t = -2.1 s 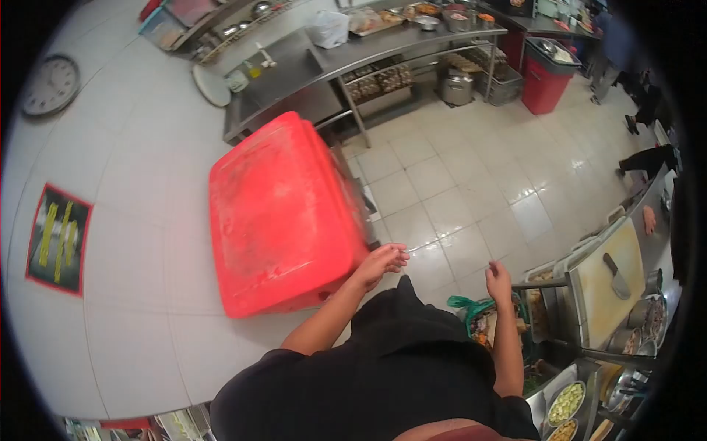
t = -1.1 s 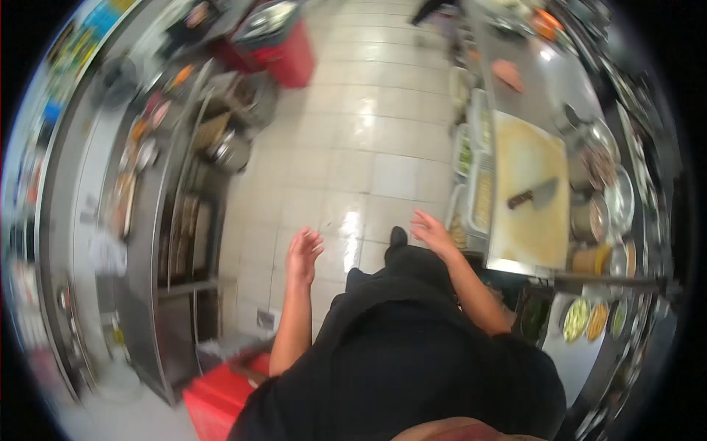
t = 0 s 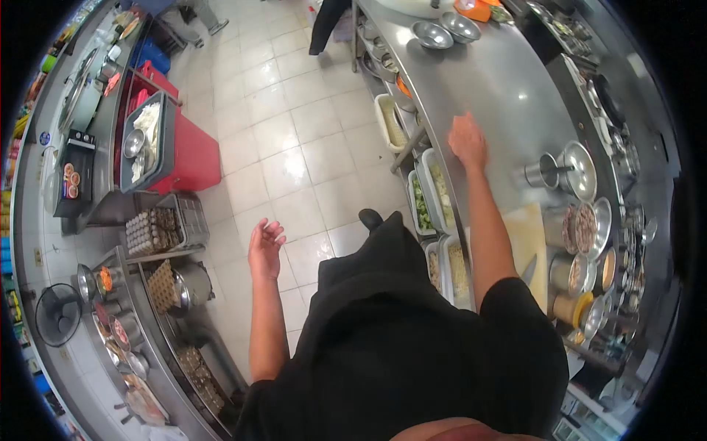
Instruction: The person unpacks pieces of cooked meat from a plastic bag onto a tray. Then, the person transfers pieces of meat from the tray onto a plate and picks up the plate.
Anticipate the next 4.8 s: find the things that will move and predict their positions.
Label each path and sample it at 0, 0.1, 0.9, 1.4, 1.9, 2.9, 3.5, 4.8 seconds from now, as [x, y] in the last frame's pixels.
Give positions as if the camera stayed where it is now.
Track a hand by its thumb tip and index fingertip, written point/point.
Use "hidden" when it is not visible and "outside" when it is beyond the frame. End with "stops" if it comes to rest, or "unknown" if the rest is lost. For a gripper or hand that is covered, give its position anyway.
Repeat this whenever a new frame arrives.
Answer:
pink-orange cloth: [462, 135] [461, 121] [442, 190] [215, 274] [193, 336] [152, 380] [162, 418] [153, 405]
left hand: [257, 228]/[266, 221] [252, 214]/[262, 207] [253, 211]/[264, 201] [188, 268]/[192, 248] [171, 356]/[171, 341] [287, 423]/[290, 412] outside/[270, 436] outside
right hand: [459, 131]/[470, 121] [444, 111]/[449, 101] [447, 201]/[444, 204] [220, 276]/[210, 259] [185, 339]/[188, 338] [160, 382]/[160, 382] [178, 426]/[170, 422] [153, 410]/[151, 408]

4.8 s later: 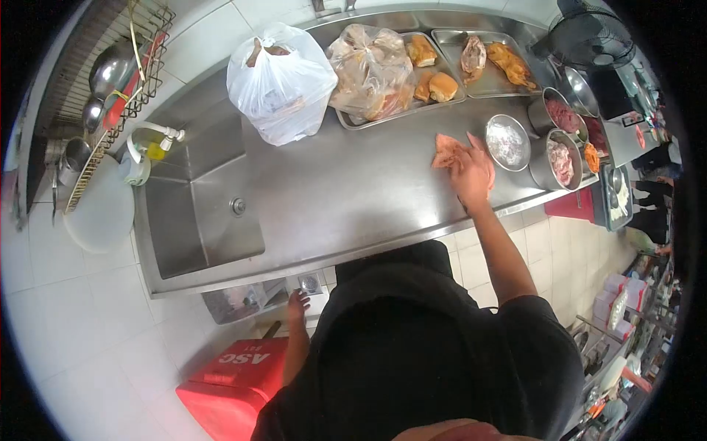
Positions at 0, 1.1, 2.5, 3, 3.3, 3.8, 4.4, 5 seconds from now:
pink-orange cloth: [457, 157] [482, 188] [480, 194] [505, 141] [475, 115] [419, 49] [436, 109] [457, 145]
rectangular steel tray: [400, 86] [428, 150] [421, 159] [420, 163] [392, 176] [373, 190] stops
clear plastic bag of meat: [370, 73] [370, 73] [380, 153] [378, 163] [356, 187] [343, 197] [345, 206] [329, 196]
left hand: [293, 290]/[299, 287] [314, 271]/[316, 271] [340, 183]/[342, 177] [330, 186]/[343, 180] [301, 220]/[316, 211] [293, 256]/[303, 243] [298, 252]/[305, 243] [288, 229]/[298, 219]
right hand: [455, 158]/[457, 152] [436, 177]/[434, 179] [499, 176]/[501, 172] [487, 148]/[495, 129] [450, 119]/[458, 96] [393, 44]/[400, 37] [425, 126]/[423, 104] [436, 160]/[433, 158]

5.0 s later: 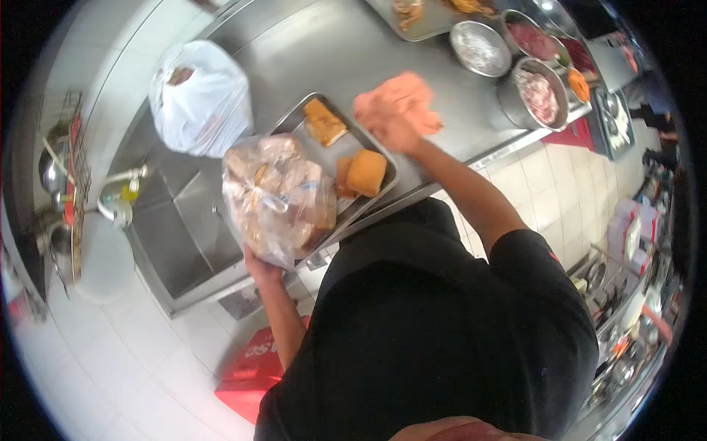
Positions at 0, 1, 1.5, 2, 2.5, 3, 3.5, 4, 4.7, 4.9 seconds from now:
pink-orange cloth: [402, 103] [472, 132] stops
rectangular steel tray: [315, 179] [319, 155] [326, 152] stops
clear plastic bag of meat: [277, 196] [291, 167] [288, 173] [297, 183] [299, 171] [295, 170] [283, 183] [287, 185] [287, 179] [287, 180]
square golden-skinned pork piece: [366, 173] [366, 173] [366, 173] [366, 173] [379, 139] [380, 136] stops
pale pork piece with tan skin: hidden hidden hidden hidden hidden hidden [308, 159] [292, 152] [383, 92] [388, 98]
left hand: [249, 240]/[257, 225] [262, 212]/[273, 204] [264, 238]/[251, 233] [298, 189]/[280, 171] [298, 179]/[295, 161] [289, 182]/[289, 171] [216, 161]/[225, 161] [208, 169]/[215, 167] [203, 163]/[209, 161] [204, 165]/[209, 163]
right hand: [381, 125]/[378, 124] [341, 141]/[338, 126] [348, 176]/[344, 174] [390, 201]/[374, 190] [385, 155]/[378, 123] [392, 142]/[364, 129] [336, 192]/[324, 189] [285, 168]/[264, 159] [381, 103]/[397, 90] [385, 112]/[397, 102]

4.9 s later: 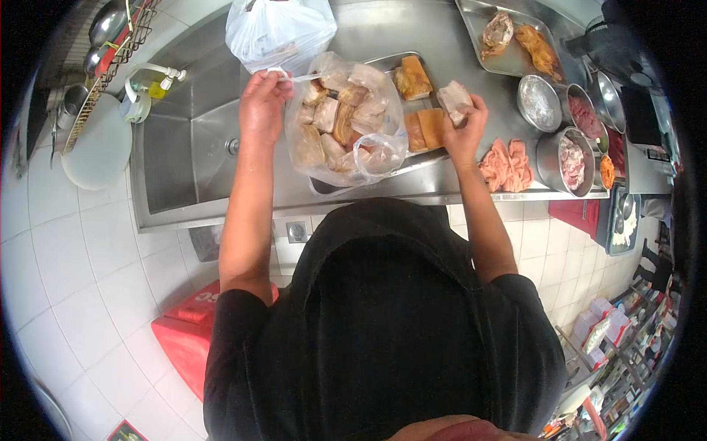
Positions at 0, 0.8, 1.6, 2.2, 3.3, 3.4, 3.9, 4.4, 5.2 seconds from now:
rectangular steel tray: [378, 122] [378, 122] [378, 122] [378, 122] [378, 122] [378, 122] [366, 126] [369, 119] [402, 42]
clear plastic bag of meat: [346, 121] [345, 126] [345, 122] [335, 125] [239, 180] [243, 179] [258, 174] [255, 182] [265, 158]
pale pork piece with tan skin: [455, 101] [451, 88] [446, 23] stops
left hand: [272, 72]/[278, 73] [279, 72]/[283, 74] [289, 77]/[282, 71] [281, 95]/[288, 86] [157, 149]/[159, 138] [156, 150]/[158, 139] [213, 112]/[218, 104] [216, 118]/[221, 110] [219, 109]/[223, 103]
right hand: [448, 112]/[464, 107] [465, 96]/[470, 91] [451, 108]/[454, 97] [376, 137]/[368, 126] [273, 185]/[270, 180] [297, 184]/[289, 167] [357, 201]/[366, 190] [353, 186]/[367, 176] [380, 86]/[398, 79]

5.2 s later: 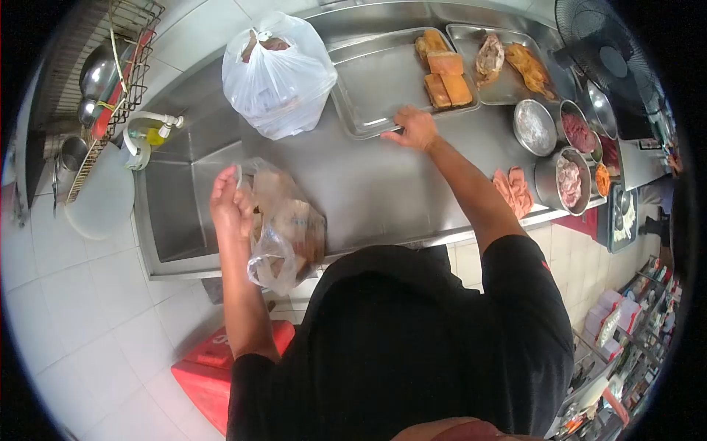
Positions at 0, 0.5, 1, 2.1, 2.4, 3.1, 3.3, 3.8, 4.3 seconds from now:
rectangular steel tray: [400, 83] [398, 68] stops
clear plastic bag of meat: [283, 224] [282, 219] [286, 225] [365, 200] [370, 195] [384, 174] [380, 169] [370, 179] [365, 190]
pork piece with reddish skin: hidden hidden hidden hidden [355, 173] [404, 34] [409, 43] [404, 45] [406, 49]
left hand: [230, 176]/[233, 169] [226, 179]/[228, 171] [217, 164]/[218, 154] [284, 180]/[285, 166] [288, 172]/[290, 162] [307, 168]/[307, 161] [296, 173]/[296, 166] [286, 170]/[283, 161] [304, 158]/[303, 144]
right hand: [384, 136]/[400, 125] [380, 113]/[391, 103] [326, 257]/[309, 252] [329, 171]/[341, 161] [361, 183]/[357, 160] [405, 39]/[401, 19] [410, 34]/[396, 30] [402, 46]/[393, 30] [377, 148]/[369, 136]

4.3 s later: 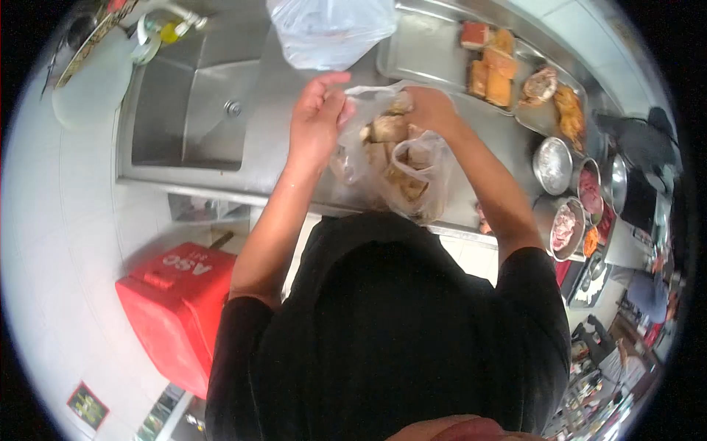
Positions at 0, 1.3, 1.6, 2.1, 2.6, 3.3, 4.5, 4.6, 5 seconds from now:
clear plastic bag of meat: [392, 152] [404, 157] [388, 163] [389, 168] [397, 161] [382, 164] [398, 165] [399, 164] [410, 153]
long pork piece with orange skin: [407, 105] [512, 83] stops
pale pork piece with orange skin: hidden [394, 131] [394, 131] [415, 176] [477, 102] [460, 72] stops
pork piece with orange-brown skin: hidden hidden hidden hidden hidden hidden [494, 96] [492, 67] [447, 24]
left hand: [340, 94]/[344, 79] [323, 96]/[326, 84] [315, 121]/[318, 104] [310, 144]/[311, 126] [311, 130]/[313, 116] [285, 139]/[286, 125] [311, 127]/[312, 113] [311, 127]/[312, 113] [307, 131]/[307, 118]
right hand: [407, 115]/[403, 101] [478, 114]/[475, 101] [421, 196]/[415, 180] [412, 191]/[414, 151] [487, 93]/[490, 83] [456, 85]/[459, 74] [521, 98]/[498, 77] [507, 59]/[491, 55] [447, 18]/[463, 19]

